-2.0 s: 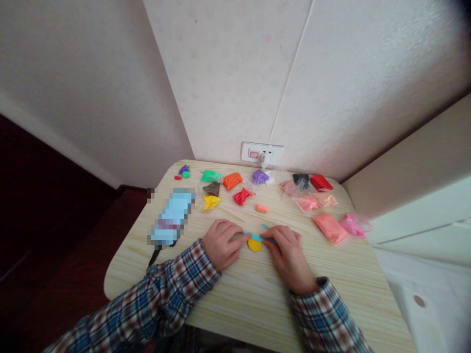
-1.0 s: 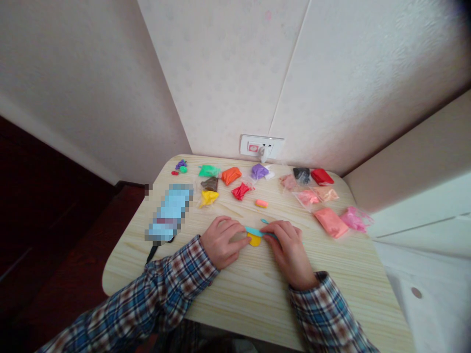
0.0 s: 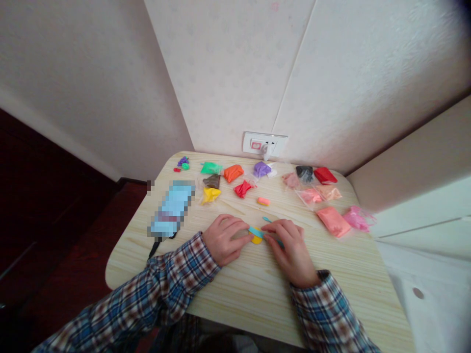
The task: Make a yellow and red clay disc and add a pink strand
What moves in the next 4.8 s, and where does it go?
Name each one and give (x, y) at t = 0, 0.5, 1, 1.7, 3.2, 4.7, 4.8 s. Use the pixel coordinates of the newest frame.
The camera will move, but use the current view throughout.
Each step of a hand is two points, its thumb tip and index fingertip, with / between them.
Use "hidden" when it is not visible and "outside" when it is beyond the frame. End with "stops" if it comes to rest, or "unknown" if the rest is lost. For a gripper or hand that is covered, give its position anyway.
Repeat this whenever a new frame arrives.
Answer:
left hand: (240, 245)/(253, 238) (239, 236)/(251, 227) (238, 238)/(250, 232) (239, 242)/(250, 235) (239, 245)/(250, 240) stops
right hand: (266, 235)/(261, 232) (267, 237)/(263, 234) (270, 237)/(266, 235) (270, 237)/(266, 236) (271, 240)/(266, 239) stops

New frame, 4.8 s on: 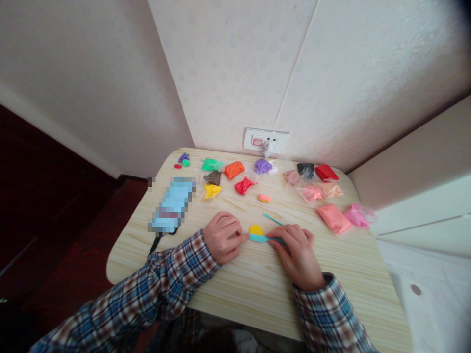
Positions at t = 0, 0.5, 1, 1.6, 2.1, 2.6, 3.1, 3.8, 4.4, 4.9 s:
left hand: (239, 241)/(250, 238) (239, 241)/(250, 237) (239, 238)/(250, 234) (239, 238)/(251, 233) (239, 237)/(249, 234) (239, 238)/(249, 233) (239, 238)/(250, 234) (239, 239)/(249, 236) (238, 237)/(251, 231) (239, 231)/(251, 230)
right hand: (272, 238)/(267, 239) (272, 236)/(267, 237) (272, 236)/(267, 235) (272, 234)/(267, 234) (271, 234)/(266, 234) (271, 234)/(266, 233) (272, 234)/(267, 234) (271, 235)/(266, 236) (271, 232)/(266, 231) (269, 230)/(264, 229)

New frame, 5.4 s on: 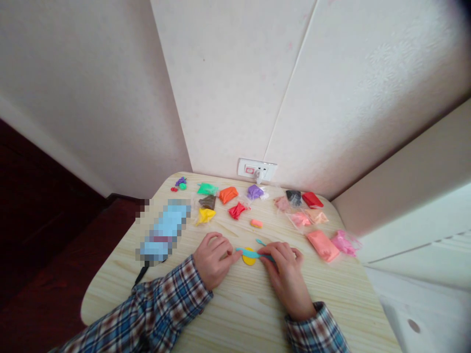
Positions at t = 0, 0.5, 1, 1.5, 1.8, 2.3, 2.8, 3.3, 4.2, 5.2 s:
teal plastic clay knife: (260, 256) (259, 252) (259, 253) (260, 252) (259, 253) (258, 254) (259, 255) (258, 257) (258, 261) (258, 266)
left hand: (231, 255)/(245, 253) (226, 256)/(243, 250) (227, 255)/(243, 249) (226, 255)/(243, 247) (225, 255)/(243, 247) (226, 255)/(243, 250) (228, 254)/(243, 252) (227, 254)/(243, 253) (233, 259)/(240, 261) (234, 261)/(239, 264)
right hand: (262, 254)/(258, 252) (263, 252)/(258, 249) (263, 252)/(259, 251) (264, 251)/(259, 250) (263, 251)/(258, 251) (263, 252)/(258, 253) (262, 253)/(257, 254) (262, 254)/(257, 256) (263, 258)/(258, 260) (264, 263)/(259, 264)

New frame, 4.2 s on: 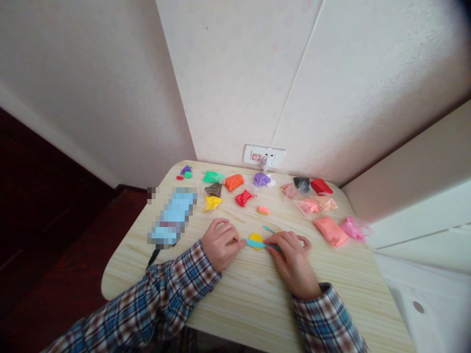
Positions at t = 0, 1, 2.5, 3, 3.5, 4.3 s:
yellow clay disc: (255, 239) (255, 239) (255, 246) (249, 236) (276, 168) (302, 139)
teal plastic clay knife: (265, 246) (266, 251) (278, 234) stops
left hand: (240, 244)/(247, 246) (241, 246)/(246, 249) (254, 262)/(255, 239) (249, 237)/(246, 238) (284, 166)/(268, 177) (300, 116)/(282, 148)
right hand: (270, 244)/(265, 245) (271, 248)/(266, 249) (262, 242)/(256, 243) (258, 244)/(255, 242) (304, 178)/(287, 207) (307, 148)/(294, 149)

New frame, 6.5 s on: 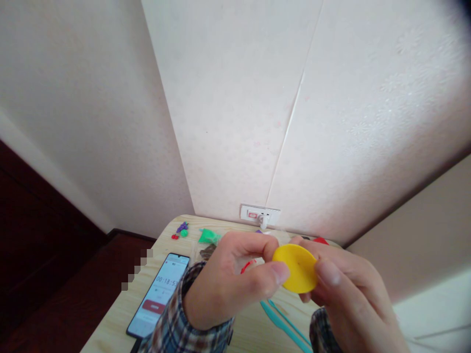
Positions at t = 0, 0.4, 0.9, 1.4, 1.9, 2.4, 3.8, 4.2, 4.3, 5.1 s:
yellow clay disc: (296, 269) (297, 261) (304, 251) (309, 249) (313, 252) (312, 253) (297, 264) (298, 266) (299, 267) (296, 273)
left hand: (303, 264)/(268, 288) (282, 250)/(266, 278) (286, 254)/(276, 269) (310, 284)/(286, 274) (313, 294)/(290, 274) (313, 292)/(289, 276) (296, 274)/(287, 280) (294, 277)/(283, 280) (295, 278)/(283, 282) (288, 268)/(275, 305)
right hand: (314, 260)/(295, 303) (303, 260)/(294, 298) (311, 252)/(296, 286) (317, 249)/(298, 279) (322, 257)/(299, 287) (319, 256)/(294, 282) (332, 251)/(303, 267) (361, 242)/(332, 256) (346, 243)/(320, 273) (308, 276)/(315, 332)

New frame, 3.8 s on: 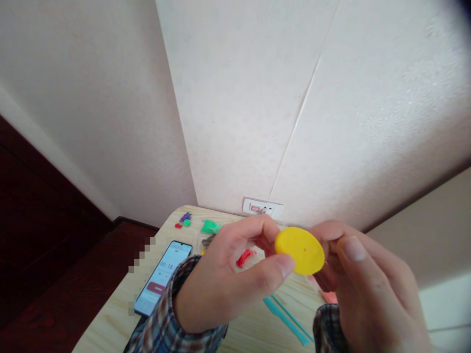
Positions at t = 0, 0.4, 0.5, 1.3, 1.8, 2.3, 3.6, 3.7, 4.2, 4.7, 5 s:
yellow clay disc: (300, 251) (301, 253) (302, 254) (298, 259) (295, 263) (294, 271) (294, 264) (295, 268) (293, 265) (295, 259) (302, 257)
left hand: (298, 260)/(289, 265) (296, 263)/(285, 266) (297, 263)/(285, 267) (292, 254)/(276, 288) (287, 246)/(264, 292) (289, 249)/(264, 288) (289, 267)/(267, 281) (291, 271)/(264, 284) (300, 284)/(290, 313) (292, 267)/(278, 295) (305, 286)/(278, 297)
right hand: (337, 239)/(305, 255) (367, 232)/(336, 246) (352, 232)/(322, 262) (312, 261)/(314, 315) (308, 258)/(310, 319) (305, 264)/(300, 322) (309, 280)/(320, 339) (307, 276)/(322, 336) (304, 264)/(321, 330) (292, 272)/(303, 325) (306, 281)/(311, 334)

